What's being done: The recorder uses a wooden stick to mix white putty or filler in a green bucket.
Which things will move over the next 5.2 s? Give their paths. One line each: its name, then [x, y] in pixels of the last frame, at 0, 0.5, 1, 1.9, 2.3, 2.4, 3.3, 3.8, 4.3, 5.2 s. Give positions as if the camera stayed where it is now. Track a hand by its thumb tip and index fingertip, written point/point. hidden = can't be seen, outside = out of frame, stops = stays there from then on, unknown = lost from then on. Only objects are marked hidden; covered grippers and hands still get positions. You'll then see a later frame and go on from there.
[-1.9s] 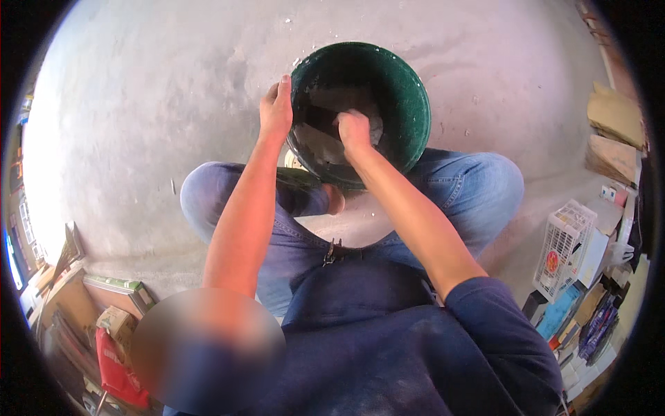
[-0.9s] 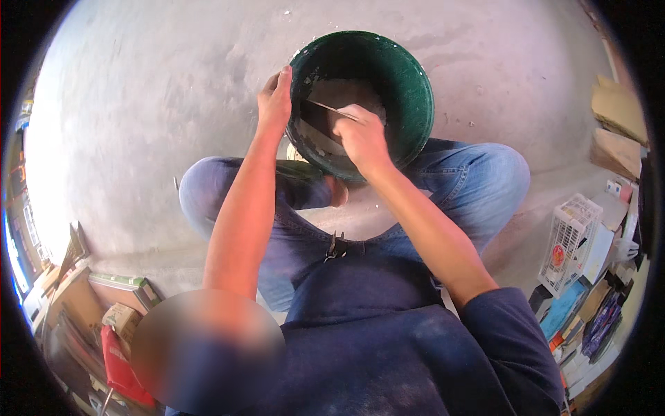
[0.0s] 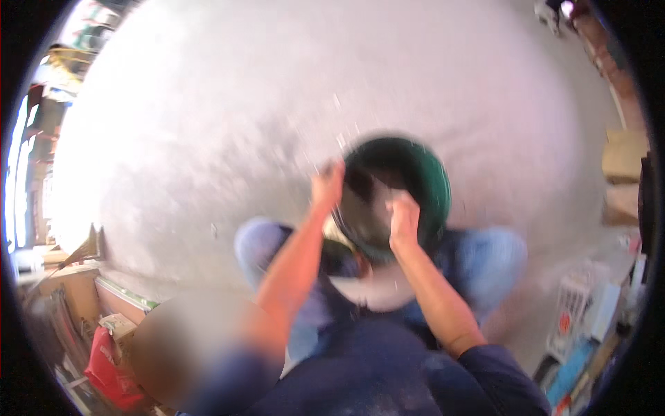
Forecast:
green plastic bucket: [391, 198] [406, 202] [407, 201] [404, 206] [397, 207] [400, 207] stops
flat dark wooden stick: [369, 189] [384, 201] [383, 199] [376, 206] [378, 202] [385, 208] [384, 204] [383, 204] [380, 216] [378, 208]
left hand: [344, 166]/[338, 165] [361, 161]/[357, 161] [360, 169]/[351, 173] [367, 152]/[370, 159] [353, 155]/[357, 158] [357, 154]/[360, 157] [365, 153]/[362, 157] stops
right hand: [392, 200]/[388, 202] [397, 188]/[395, 185] [391, 196]/[393, 194] [387, 208]/[386, 208] [392, 212]/[391, 204] [394, 220]/[394, 208] [395, 216]/[395, 204] [390, 215]/[390, 205] [391, 229]/[389, 215] [386, 226]/[386, 213]

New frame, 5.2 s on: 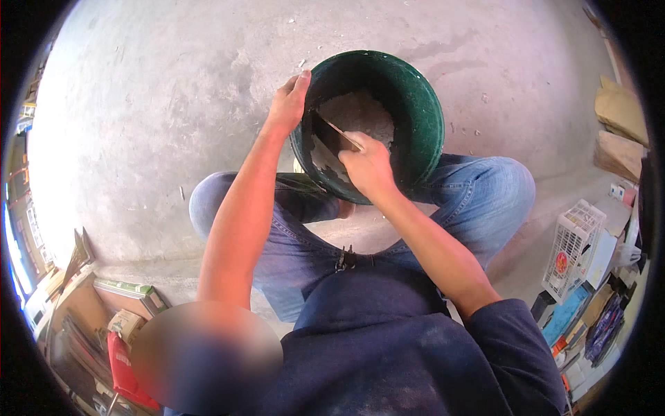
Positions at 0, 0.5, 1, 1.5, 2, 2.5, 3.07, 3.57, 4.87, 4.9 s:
green plastic bucket: [367, 127] [357, 127] [389, 125] [360, 128] [367, 126] [363, 128] [360, 127] [378, 119] [366, 124] [365, 120]
flat dark wooden stick: [335, 135] [319, 137] [355, 119] [336, 117] [336, 129] [332, 128] [325, 128] [346, 115] [346, 166] [346, 162]
left hand: [306, 71]/[304, 78] [303, 72]/[301, 79] [320, 69]/[317, 76] [300, 77]/[299, 83] [320, 66]/[317, 73] [310, 71]/[308, 79] [310, 71]/[308, 78] [322, 64]/[317, 68] [295, 97]/[291, 93] [295, 87]/[290, 85]
right hand: [349, 156]/[345, 138] [338, 140]/[337, 131] [356, 115]/[355, 111] [352, 114]/[350, 111] [357, 125]/[357, 121] [348, 132]/[348, 125] [345, 135]/[343, 123] [358, 121]/[357, 116] [367, 173]/[351, 167] [367, 168]/[351, 161]

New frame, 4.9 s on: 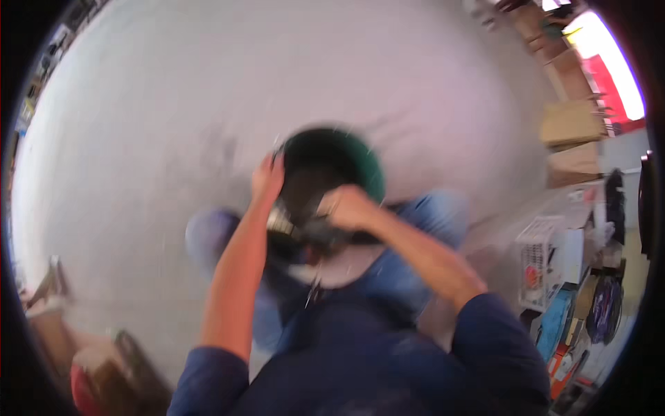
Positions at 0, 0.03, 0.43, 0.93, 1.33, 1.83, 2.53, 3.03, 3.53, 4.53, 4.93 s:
flat dark wooden stick: [313, 215] [312, 211] [310, 206] [313, 197] [308, 203] [320, 194] [317, 209] [315, 197] [309, 203] stops
right hand: [330, 219]/[317, 217] [329, 214]/[316, 211] [326, 196]/[323, 191] [322, 181]/[318, 179] [315, 183]/[312, 183] [341, 184]/[334, 181] [339, 210]/[330, 202] [330, 195]/[323, 191] [328, 204]/[322, 197] stops

